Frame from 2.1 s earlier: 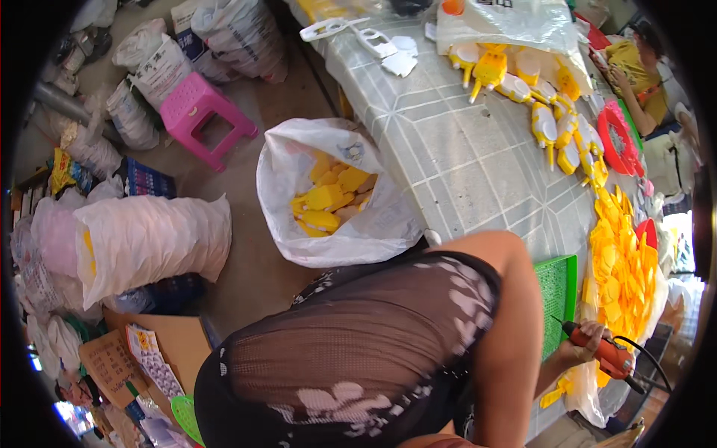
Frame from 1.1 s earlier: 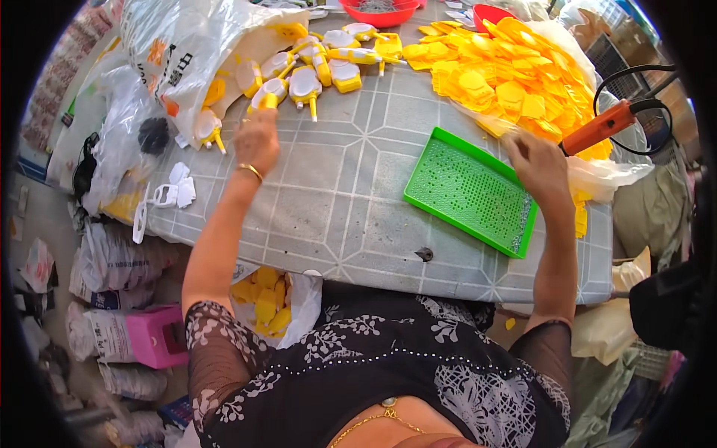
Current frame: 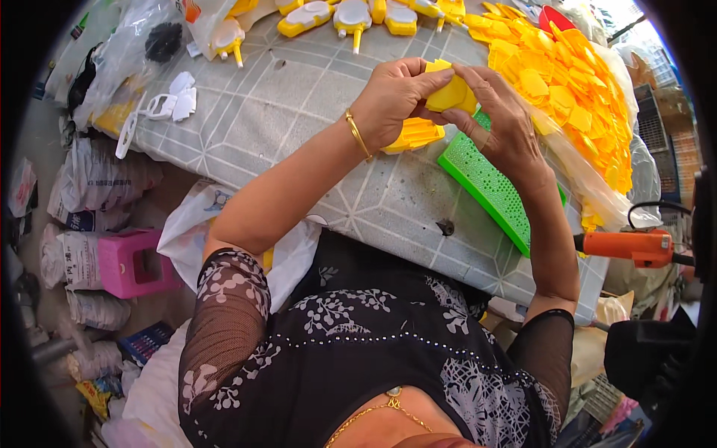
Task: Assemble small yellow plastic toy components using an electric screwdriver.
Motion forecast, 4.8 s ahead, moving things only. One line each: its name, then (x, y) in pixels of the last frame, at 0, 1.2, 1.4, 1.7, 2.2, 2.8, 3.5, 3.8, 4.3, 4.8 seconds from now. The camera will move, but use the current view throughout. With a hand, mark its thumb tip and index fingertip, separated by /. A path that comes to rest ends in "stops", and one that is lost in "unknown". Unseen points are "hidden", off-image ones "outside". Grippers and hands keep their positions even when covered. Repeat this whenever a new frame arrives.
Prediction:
orange electric screwdriver: (625, 245) (625, 245) (625, 245) (625, 245) (625, 245) (625, 245) (625, 245) (625, 245) (628, 162) (578, 136)
yellow toy phone body: (412, 136) (390, 141) (390, 142) (392, 142) (391, 141) (393, 142) (394, 139) (397, 137) stops
yellow battery cover: (447, 87) (416, 134) stops
left hand: (445, 68)/(447, 76) (391, 161)/(405, 110) (390, 161)/(405, 113) (392, 161)/(406, 114) (391, 160)/(404, 113) (390, 160)/(404, 113) (396, 164)/(400, 120) (392, 161)/(397, 117) (398, 163)/(404, 119) (404, 163)/(405, 118)
right hand: (450, 116)/(457, 70) (433, 155)/(416, 121) (434, 156)/(419, 124) (435, 157)/(419, 122) (436, 159)/(414, 126) (434, 158)/(410, 126) (483, 183)/(491, 151) (610, 279)/(627, 283) (618, 148)/(624, 143) (563, 122)/(569, 134)

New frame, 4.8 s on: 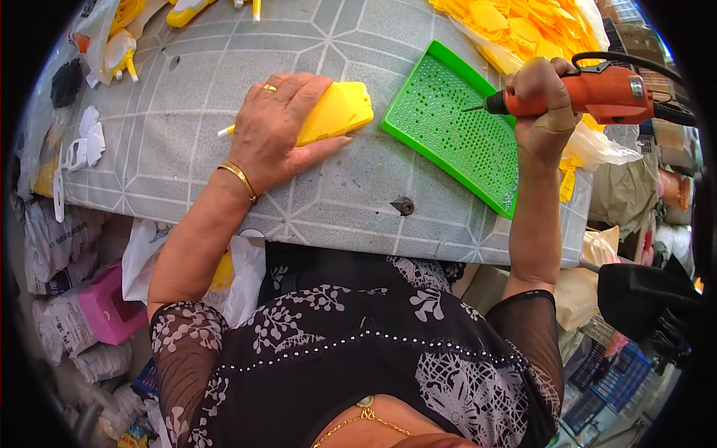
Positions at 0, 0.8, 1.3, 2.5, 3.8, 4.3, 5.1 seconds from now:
orange electric screwdriver: (583, 95) (557, 99) (384, 70) (89, 222) (557, 79) (667, 270) (667, 270)
yellow toy phone body: (327, 112) (330, 112) (334, 112) (337, 116) (152, 218) hidden hidden
yellow toy phone body: outside outside outside outside outside outside (288, 79)
yellow battery cover: (347, 106) (350, 106) (354, 106) (353, 110) (159, 197) hidden hidden
left hand: (338, 139)/(328, 83) (344, 139)/(332, 81) (343, 136)/(336, 82) (349, 140)/(342, 79) (178, 226)/(130, 195) (209, 71)/(182, 46) (265, 56)/(287, 62)
right hand: (541, 64)/(549, 78) (532, 75)/(543, 87) (554, 47)/(562, 63) (448, 31)/(472, 44) (591, 43)/(583, 56) (527, 115)/(533, 122) (475, 15)/outside

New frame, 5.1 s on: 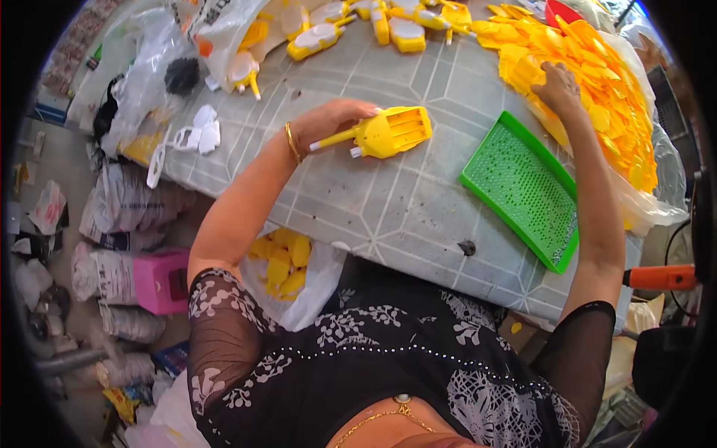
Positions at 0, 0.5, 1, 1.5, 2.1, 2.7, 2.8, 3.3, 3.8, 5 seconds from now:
orange electric screwdriver: (661, 277) (661, 277) (661, 277) (661, 277) (661, 277) (661, 277) (661, 277) (661, 277) (661, 277) (605, 132)
yellow toy phone body: (391, 131) (391, 153) (391, 153) (394, 144) (390, 148) (388, 150) (387, 150) (390, 152) (400, 149) (406, 149)
yellow battery cover: (529, 76) (528, 77) (443, 111) (419, 130) (419, 135) (421, 136) (421, 136) (418, 141) (417, 146) (420, 147)
left hand: (375, 110)/(390, 117) (443, 108)/(428, 81) (426, 97)/(442, 110) (409, 168)/(398, 110) (408, 166)/(403, 112) (407, 168)/(403, 113) (406, 168)/(403, 114) (408, 169)/(407, 116) (403, 170)/(402, 130) (410, 172)/(406, 129)
right hand: (540, 85)/(545, 67) (538, 58)/(537, 51) (458, 134)/(439, 90) (437, 151)/(421, 111) (437, 158)/(419, 124) (442, 158)/(422, 125) (443, 158)/(423, 126) (436, 161)/(415, 129) (431, 163)/(419, 117) (579, 113)/(590, 119)

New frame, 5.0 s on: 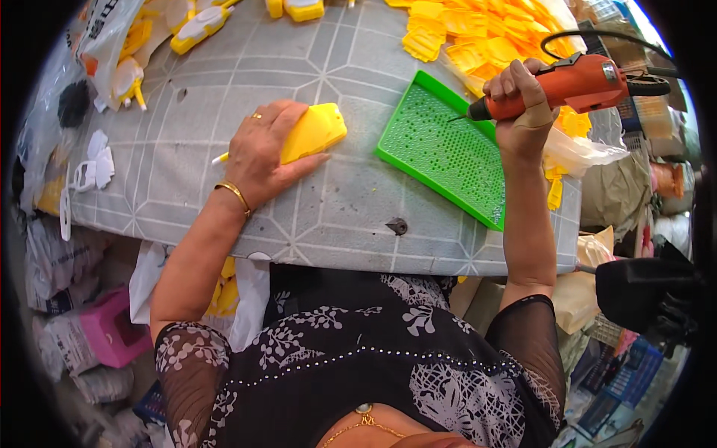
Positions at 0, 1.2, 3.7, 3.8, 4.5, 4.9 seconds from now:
orange electric screwdriver: (557, 88) (538, 86) (539, 78) (546, 76) (674, 236) (674, 236)
yellow toy phone body: (307, 132) (307, 132) (166, 277) (166, 279) hidden hidden
yellow toy phone body: (303, 9) (303, 9) (303, 9) (303, 9) (300, 1) (332, 22)
yellow battery cover: (324, 125) (326, 124) (167, 263) (166, 266) hidden hidden
left hand: (317, 156)/(305, 109) (319, 153)/(309, 104) (189, 272)/(155, 251) (185, 279)/(154, 263) outside (304, 222)/(281, 133)
right hand: (513, 66)/(525, 72) (510, 57)/(519, 66) (545, 72)/(534, 69) (536, 83)/(528, 81) (289, 20)/outside (352, 11)/(338, 31)

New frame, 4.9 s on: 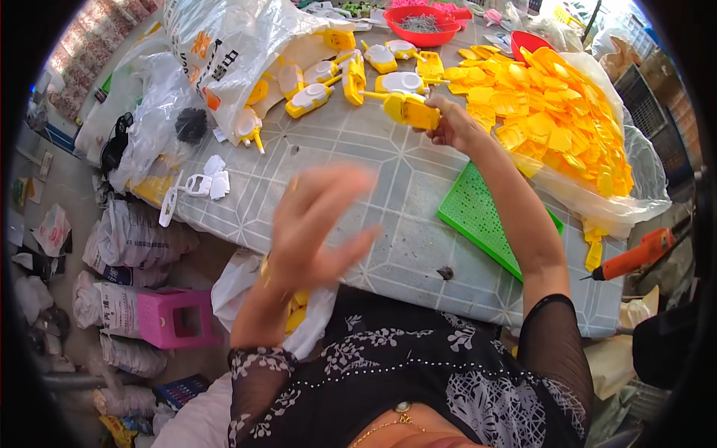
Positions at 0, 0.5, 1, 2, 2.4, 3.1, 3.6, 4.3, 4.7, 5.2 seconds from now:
orange electric screwdriver: (635, 256) (635, 256) (635, 256) (635, 256) (635, 256) (635, 256) (635, 256) (635, 256) (599, 153) (522, 137)
yellow toy phone body: (411, 111) (398, 192) (400, 199) (393, 197) (388, 196) (381, 201) (377, 198) (406, 196) stops
left hand: (375, 236)/(371, 188) (392, 213)/(387, 174) (398, 214)/(389, 177) (407, 219)/(399, 179) (408, 219)/(399, 178) (408, 218)/(402, 175) (408, 219)/(401, 175) (396, 217)/(395, 180) (402, 220)/(400, 181) (412, 220)/(404, 180)
right hand: (425, 102)/(417, 117) (492, 214)/(485, 205) (521, 133)/(526, 123) (442, 190)/(428, 176) (427, 208)/(420, 181) (434, 208)/(416, 188) (431, 210)/(412, 188) (631, 259)/(646, 263) (589, 165)/(593, 154) (521, 148)/(528, 153)

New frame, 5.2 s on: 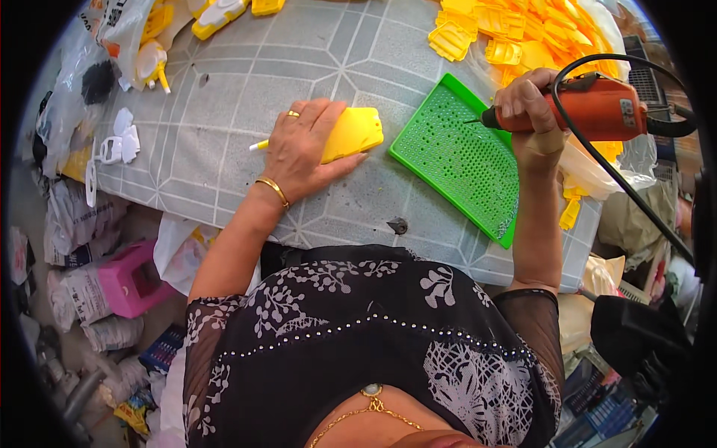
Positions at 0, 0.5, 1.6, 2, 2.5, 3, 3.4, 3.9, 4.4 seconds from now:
orange electric screwdriver: (574, 111) (559, 105) (479, 84) (476, 92) (472, 93) (449, 103) (593, 125) (625, 147) (640, 201)
yellow toy phone body: (347, 133) (349, 134) (355, 134) (357, 134) (359, 134) (366, 141) (165, 211) hidden hidden
yellow toy phone body: (220, 15) (220, 15) (220, 15) (220, 15) (220, 15) (220, 15) (220, 15) (220, 15) (238, 18)
yellow battery cover: (363, 128) (365, 129) (371, 130) (371, 129) (372, 130) (378, 136) (170, 197) hidden hidden
left hand: (355, 156)/(343, 106) (363, 160)/(343, 106) (366, 159)/(348, 107) (365, 157)/(348, 106) (367, 157)/(350, 105) (369, 161)/(367, 115) (193, 215)/(156, 201) (196, 82)/(172, 67) (253, 28)/(238, 17)
right hand: (523, 88)/(530, 95) (515, 82)/(518, 88) (461, 75)/(468, 66) (462, 82)/(472, 75) (441, 87)/(460, 87) (427, 95)/(440, 96) (580, 93)/(579, 108) (571, 139)/(572, 136) (469, 92)/(473, 87)

